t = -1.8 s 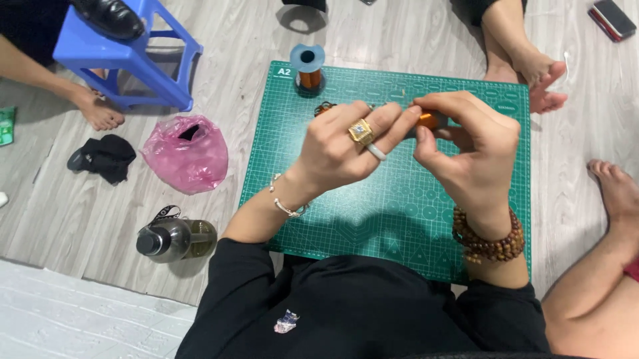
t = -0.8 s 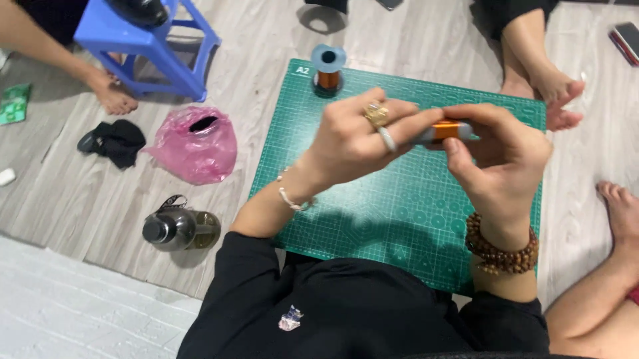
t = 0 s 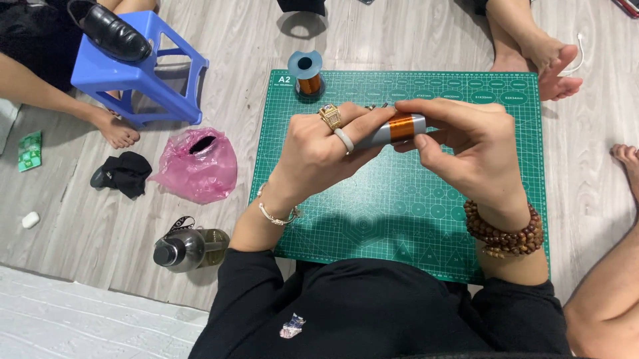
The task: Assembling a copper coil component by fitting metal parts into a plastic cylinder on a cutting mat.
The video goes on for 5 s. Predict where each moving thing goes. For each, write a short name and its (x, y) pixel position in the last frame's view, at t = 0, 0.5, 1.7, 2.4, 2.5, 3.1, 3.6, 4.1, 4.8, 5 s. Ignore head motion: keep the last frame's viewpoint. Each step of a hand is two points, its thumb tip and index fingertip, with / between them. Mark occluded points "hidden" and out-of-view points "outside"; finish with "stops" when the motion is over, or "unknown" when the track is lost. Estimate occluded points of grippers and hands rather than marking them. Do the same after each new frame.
gray plastic cylinder wound with copper wire: (387, 132) (395, 132) (384, 132) (379, 129) (384, 130) (361, 129) (360, 117) (356, 108) (354, 93) (362, 115)
left hand: (380, 140)/(391, 111) (388, 131)/(398, 111) (386, 149)/(391, 110) (377, 151)/(387, 108) (378, 152)/(390, 109) (372, 140)/(369, 105) (370, 138)/(381, 90) (358, 123)/(381, 73) (360, 108)/(347, 74) (360, 126)/(359, 100)
right hand: (414, 144)/(401, 104) (418, 134)/(406, 107) (397, 143)/(393, 108) (389, 145)/(388, 100) (390, 142)/(393, 103) (409, 135)/(380, 111) (379, 130)/(374, 129) (377, 137)/(370, 132) (380, 140)/(380, 140) (393, 138)/(392, 136)

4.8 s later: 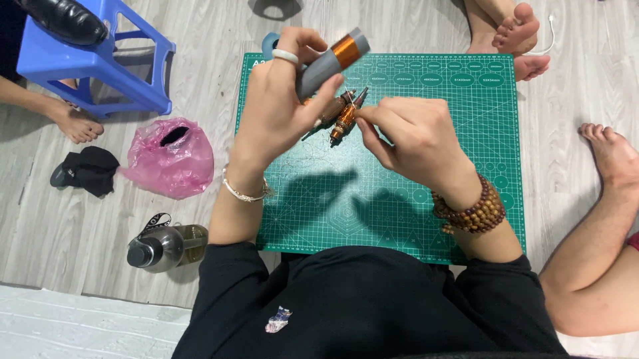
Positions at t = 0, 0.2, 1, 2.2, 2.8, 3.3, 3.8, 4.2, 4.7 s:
gray plastic cylinder wound with copper wire: (332, 65) (341, 90) (347, 113) (360, 108) (353, 97) (338, 68) (352, 118) (365, 134) (357, 101)
left hand: (339, 82)/(323, 43) (340, 102)/(337, 73) (352, 118)/(354, 93) (364, 112)/(360, 82) (358, 108)/(355, 69) (340, 90)/(337, 45) (352, 125)/(347, 96) (360, 143)/(367, 113) (371, 122)/(366, 66)
right hand: (361, 116)/(362, 116) (374, 113)/(373, 111) (360, 126)/(367, 130) (370, 119)/(367, 78) (404, 74)/(354, 66) (354, 112)/(346, 111) (373, 103)/(370, 101) (374, 104)/(378, 103) (372, 117)/(365, 110)

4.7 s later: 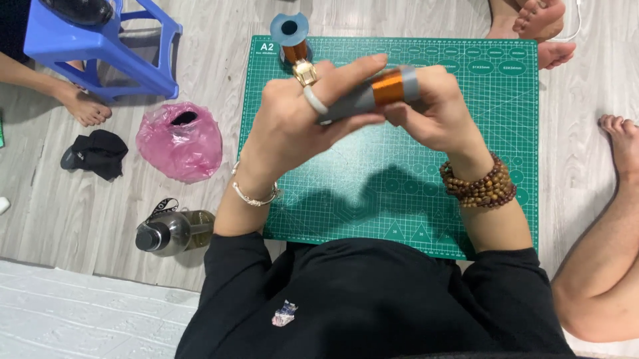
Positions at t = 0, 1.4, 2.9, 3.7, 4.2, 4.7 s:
gray plastic cylinder wound with copper wire: (369, 95) (372, 128) (353, 108) (377, 148) (367, 128) (373, 139)
left hand: (383, 117)/(379, 58) (371, 147)/(376, 116) (367, 126)/(365, 92) (382, 166)/(401, 132) (378, 146)/(379, 114) (380, 154)/(387, 128)
right hand: (384, 111)/(377, 104) (398, 115)/(398, 114) (366, 126)/(352, 107) (383, 114)/(372, 116) (372, 118)/(371, 127) (382, 94)/(377, 100)

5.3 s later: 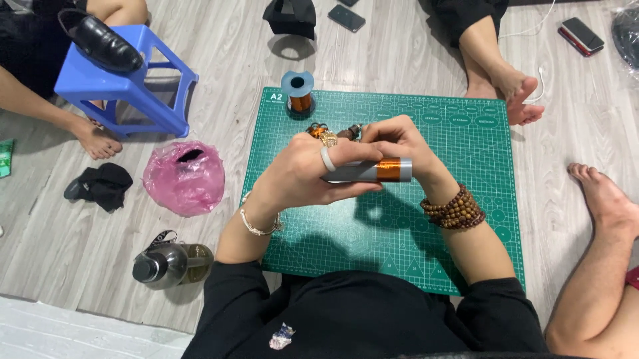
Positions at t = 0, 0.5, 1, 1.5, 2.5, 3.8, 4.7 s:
gray plastic cylinder wound with copper wire: (369, 171) (362, 173) (364, 189) (362, 220) (335, 222) (267, 277) (376, 169)
left hand: (375, 181)/(383, 156) (374, 185)/(376, 158) (376, 203)/(377, 178) (373, 235)/(377, 210) (348, 240)/(347, 212) (281, 300)/(258, 261) (372, 168)/(384, 148)
right hand: (367, 147)/(363, 156) (362, 140)/(361, 147) (363, 133)/(358, 139) (364, 129)/(358, 135) (364, 130)/(361, 129) (358, 138)/(356, 140) (376, 175)/(376, 147)

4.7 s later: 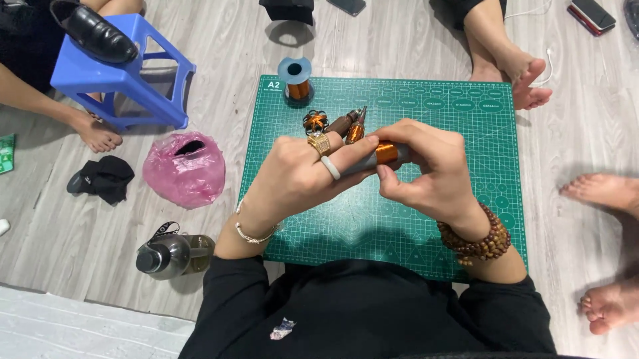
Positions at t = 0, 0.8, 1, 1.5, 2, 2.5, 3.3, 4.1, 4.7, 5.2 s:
gray plastic cylinder wound with copper wire: (371, 159) (370, 156) (370, 157) (369, 159) (372, 162) (372, 159) (349, 140) (351, 114) (378, 153) (389, 177)
left hand: (367, 158)/(378, 137) (369, 162)/(381, 142) (369, 159)/(378, 142) (368, 161)/(383, 141) (368, 164)/(382, 147) (369, 162)/(380, 148) (362, 146)/(359, 119) (358, 127)/(362, 91) (379, 161)/(389, 135) (388, 186)/(398, 164)
right hand: (372, 165)/(371, 136) (374, 163)/(370, 139) (377, 160)/(370, 138) (378, 161)/(372, 135) (380, 164)/(369, 138) (394, 177)/(376, 125) (359, 154)/(349, 159) (389, 154)/(377, 154) (408, 140)/(402, 143) (408, 133)/(401, 138)

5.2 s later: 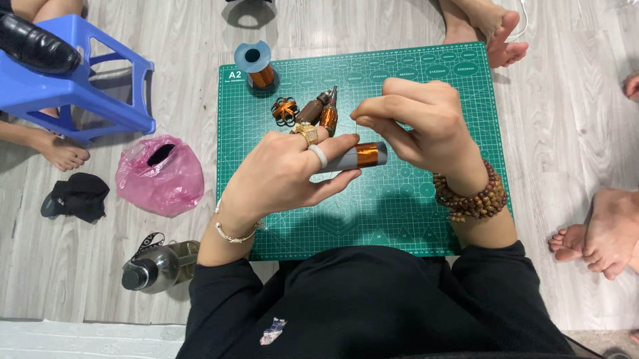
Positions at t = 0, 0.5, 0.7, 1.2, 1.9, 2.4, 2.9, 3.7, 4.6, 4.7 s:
gray plastic cylinder wound with copper wire: (349, 159) (342, 156) (334, 149) (306, 94) (337, 147) (345, 157) (345, 153) (338, 123) (342, 110) (339, 107)
left hand: (350, 168)/(357, 143) (343, 164)/(338, 142) (332, 155)/(339, 132) (313, 105)/(308, 75) (335, 150)/(344, 133) (342, 161)/(347, 142) (343, 157)/(353, 137) (333, 124)/(336, 102) (323, 104)/(340, 96) (327, 102)/(339, 92)
right hand: (358, 109)/(352, 115) (338, 111)/(328, 117) (330, 122)/(322, 128) (336, 122)/(326, 127) (349, 123)/(344, 128) (345, 118)/(341, 126) (340, 118)/(338, 127) (345, 121)/(338, 101) (348, 108)/(339, 87) (345, 109)/(337, 81)

